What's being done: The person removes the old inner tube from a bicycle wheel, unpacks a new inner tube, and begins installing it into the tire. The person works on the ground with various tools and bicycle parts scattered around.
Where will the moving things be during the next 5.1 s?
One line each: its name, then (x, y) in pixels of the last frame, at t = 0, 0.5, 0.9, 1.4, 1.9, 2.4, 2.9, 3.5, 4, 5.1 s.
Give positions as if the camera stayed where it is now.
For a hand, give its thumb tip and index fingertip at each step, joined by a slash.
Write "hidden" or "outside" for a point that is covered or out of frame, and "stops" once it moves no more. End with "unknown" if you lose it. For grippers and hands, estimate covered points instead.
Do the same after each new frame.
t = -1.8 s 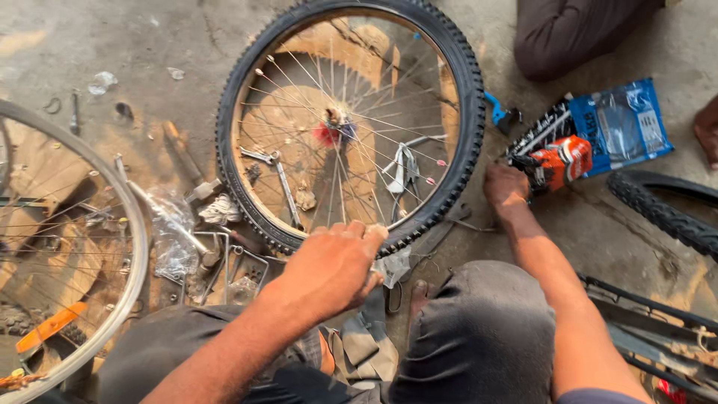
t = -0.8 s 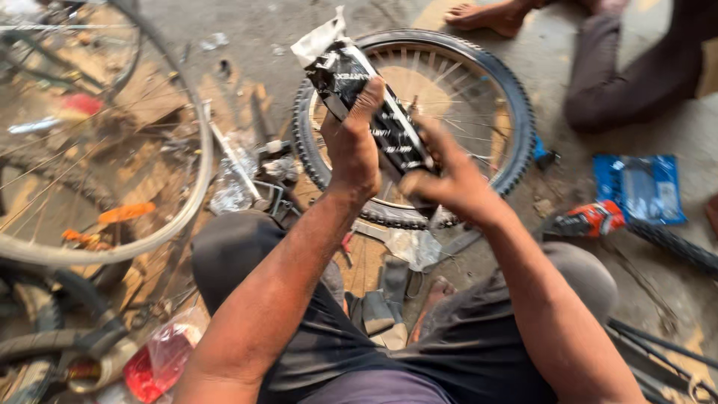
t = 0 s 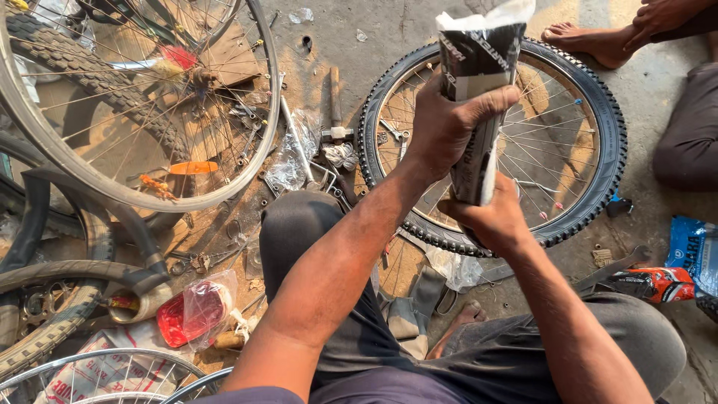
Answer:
black and white plastic tube wrapper: (479, 112) (488, 145) (489, 113) (450, 102) (480, 102) (475, 149) (489, 156) (476, 157) (502, 162) (509, 144)
left hand: (514, 101)/(500, 91) (468, 103)/(518, 71) (525, 103)/(495, 61) (476, 86)/(448, 69) (500, 93)/(486, 84) (463, 76)/(475, 88) (490, 98)/(489, 96) (491, 105)/(474, 99) (507, 146)/(508, 134) (512, 121)/(512, 121)
right hand: (444, 207)/(456, 187) (523, 231)/(452, 210) (450, 192)/(462, 180) (438, 173)/(458, 143) (457, 153)/(481, 135) (451, 192)/(450, 163) (501, 159)/(482, 135) (502, 149)/(494, 150) (521, 139)/(514, 142) (511, 165)/(527, 134)

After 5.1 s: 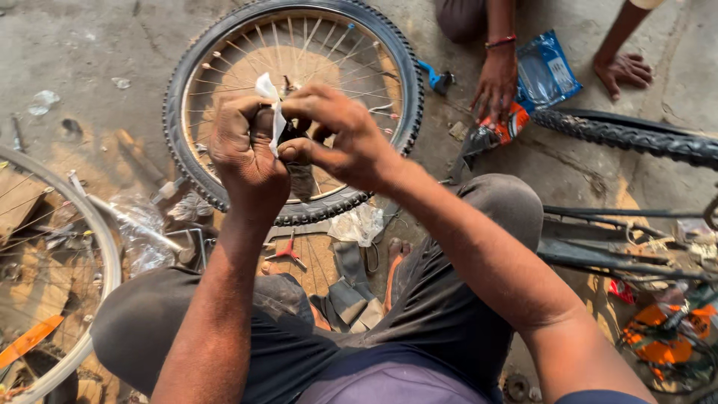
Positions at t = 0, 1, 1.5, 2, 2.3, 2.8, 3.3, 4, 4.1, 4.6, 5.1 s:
black and white plastic tube wrapper: (280, 129) (313, 262) (265, 194) (264, 184) (272, 200) (269, 169) (276, 165) (273, 151) (220, 158) (244, 128) (146, 160)
black rubber inner tube: hidden hidden hidden hidden hidden hidden hidden hidden (245, 176) (289, 163) (248, 159)
left hand: (265, 108)/(265, 108) (290, 180)/(308, 196) (237, 146)/(245, 161) (242, 126)/(248, 141) (262, 136)/(257, 151) (269, 141)/(254, 151) (280, 142)/(268, 155) (246, 122)/(247, 145) (176, 96)/(196, 126) (195, 107)/(226, 102) (73, 134)/(109, 119)
right hand: (297, 147)/(289, 109) (326, 209)/(326, 216) (316, 182)/(330, 191) (296, 140)/(294, 137) (290, 164)/(285, 127) (290, 177)/(277, 126) (296, 163)/(287, 132) (277, 176)/(306, 176) (282, 241)/(292, 234) (343, 145)/(318, 97) (256, 164)/(246, 145)

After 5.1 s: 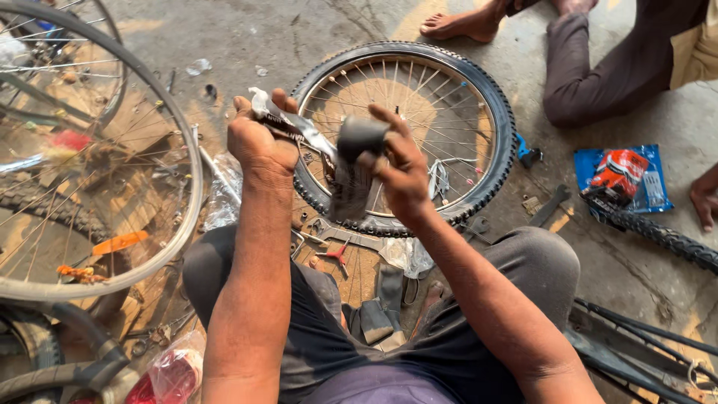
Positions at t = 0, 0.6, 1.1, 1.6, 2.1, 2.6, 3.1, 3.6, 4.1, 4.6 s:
black and white plastic tube wrapper: (294, 129) (141, 236) hidden hidden hidden outside stops
black rubber inner tube: (359, 157) (467, 88) (377, 114) (435, 122) (500, 93) (371, 172) (371, 176) (402, 191) (409, 192) (369, 139)
left hand: (233, 93)/(264, 91) (130, 230)/(102, 227) (254, 190)/(216, 157) (408, 186)/(404, 153) (390, 196)/(369, 175) (352, 128)/(375, 129) (380, 127)/(382, 145) (425, 178)/(401, 181) (423, 181)/(421, 173) (379, 125)/(356, 112)
right hand: (366, 163)/(361, 145) (518, 53)/(496, 42) (414, 70)/(392, 75) (464, 88)/(450, 87) (550, 67)/(518, 54) (369, 130)/(369, 118) (384, 127)/(383, 102) (441, 99)/(437, 91) (444, 102)/(443, 98) (406, 137)/(397, 144)

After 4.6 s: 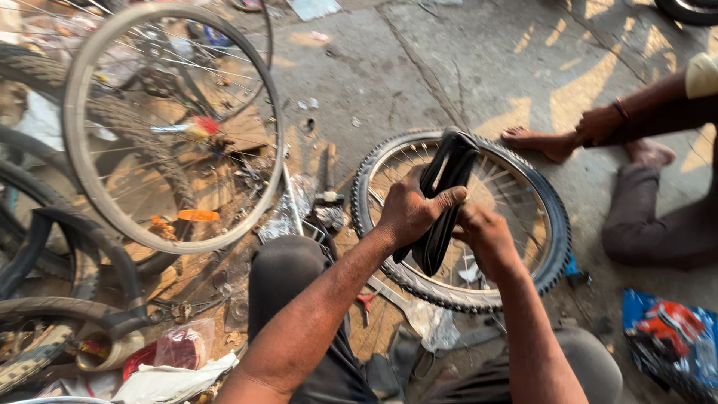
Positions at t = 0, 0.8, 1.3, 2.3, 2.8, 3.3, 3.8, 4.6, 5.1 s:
black rubber inner tube: (440, 202) (432, 223) (431, 222) (404, 227) (397, 203) (396, 194) (391, 192) (394, 188) (397, 187)
left hand: (459, 192)/(439, 176) (415, 173)/(411, 146) (432, 209)/(408, 228) (426, 196)/(435, 201) (457, 208)/(437, 227) (449, 189)/(431, 214) (451, 189)/(435, 216) stops
right hand: (470, 212)/(459, 216) (451, 260)/(440, 242) (424, 248)/(422, 235) (451, 224)/(445, 232) (432, 245)/(430, 250) (431, 234)/(441, 237) (435, 239)/(440, 239) (457, 225)/(442, 230) (445, 226)/(437, 232)

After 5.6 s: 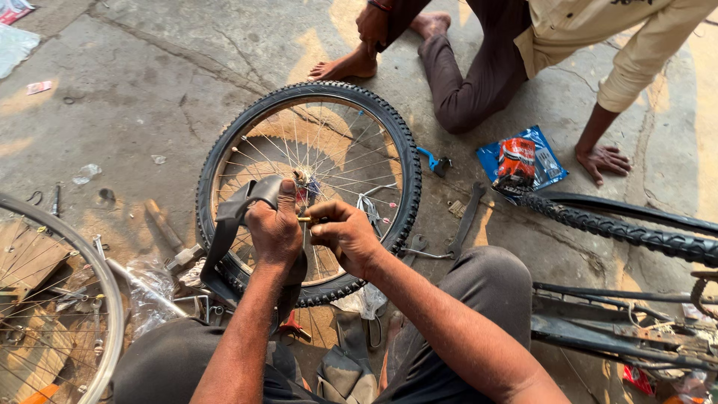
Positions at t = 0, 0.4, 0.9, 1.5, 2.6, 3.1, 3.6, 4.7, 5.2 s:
black rubber inner tube: (238, 213) (232, 218) (234, 221) (234, 219) (274, 185) (292, 179) (276, 154) (309, 280) (318, 291)
bicycle wheel with knobby black tire: (309, 189) (309, 189) (309, 189) (309, 189) (309, 189) (309, 189) (309, 189) (321, 201) (320, 202)
left hand: (291, 181)/(295, 208) (283, 182)/(288, 212) (289, 184)/(298, 205) (288, 187)/(299, 214) (267, 100)/(261, 111) unknown
right hand: (317, 224)/(315, 217) (307, 215)/(303, 225) (319, 214)/(309, 219) (320, 209)/(302, 215) (275, 217)/(295, 178) (336, 136)/(344, 133) (350, 236)/(354, 212) (379, 241)/(378, 241) (523, 330)/(456, 292)

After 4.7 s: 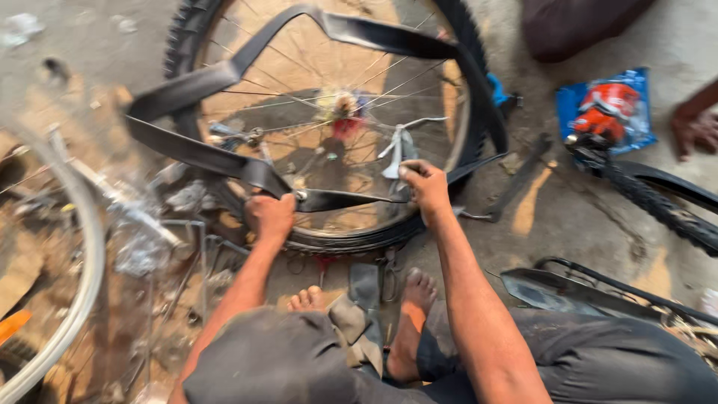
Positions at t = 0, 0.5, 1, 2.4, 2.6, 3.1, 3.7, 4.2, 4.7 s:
black rubber inner tube: (314, 200) (323, 213) (321, 216) (322, 224) (325, 223) (318, 223) (260, 168) (265, 183) (291, 213)
bicycle wheel with knobby black tire: (339, 110) (338, 111) (340, 111) (345, 116) (346, 116) (350, 107) (345, 91) (352, 97) (355, 110)
left hand: (288, 192)/(279, 204) (304, 204)/(297, 209) (292, 201)/(288, 208) (320, 268)/(320, 237) (317, 263)/(326, 236) (297, 249)/(304, 233) (272, 233)/(279, 206) (297, 243)/(302, 225) (323, 253)/(330, 241)
right hand: (400, 170)/(397, 168) outside/(583, 356) (379, 186)/(368, 191) (356, 227)/(351, 220) (355, 229)/(348, 219) (340, 232)/(343, 224) (333, 225)/(331, 219) (346, 235)/(343, 238) (363, 246)/(359, 245)

